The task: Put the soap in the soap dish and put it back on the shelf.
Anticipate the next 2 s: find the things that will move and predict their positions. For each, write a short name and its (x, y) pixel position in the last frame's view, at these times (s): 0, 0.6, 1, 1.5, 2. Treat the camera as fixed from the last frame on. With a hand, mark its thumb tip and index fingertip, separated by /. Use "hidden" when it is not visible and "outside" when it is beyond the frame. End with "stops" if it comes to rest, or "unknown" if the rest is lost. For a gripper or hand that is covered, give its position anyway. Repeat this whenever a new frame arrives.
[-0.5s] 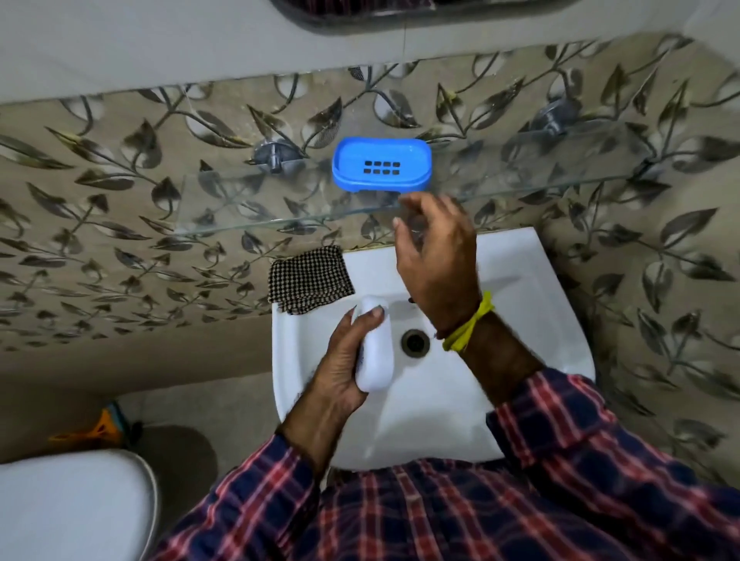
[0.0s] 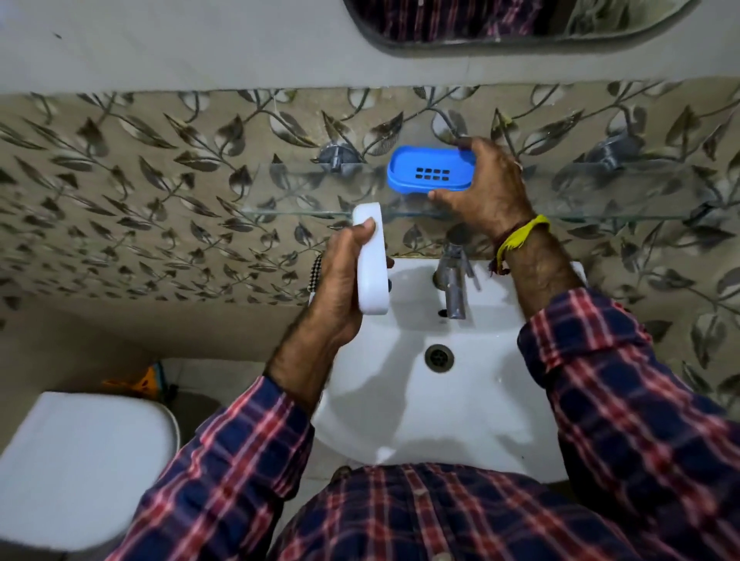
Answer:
blue plastic soap dish base: (431, 170) (458, 250) (446, 269) (448, 274) (471, 230)
white soap dish lid: (370, 259) (391, 223) (427, 258) (435, 258) (466, 202)
left hand: (376, 227)/(383, 240) (393, 200)/(389, 186) (439, 239)/(434, 202) (448, 249)/(444, 210) (459, 254)/(451, 172)
right hand: (430, 193)/(459, 148) (474, 230)/(486, 190) (460, 243)/(470, 212) (461, 252)/(476, 221) (492, 224)/(510, 178)

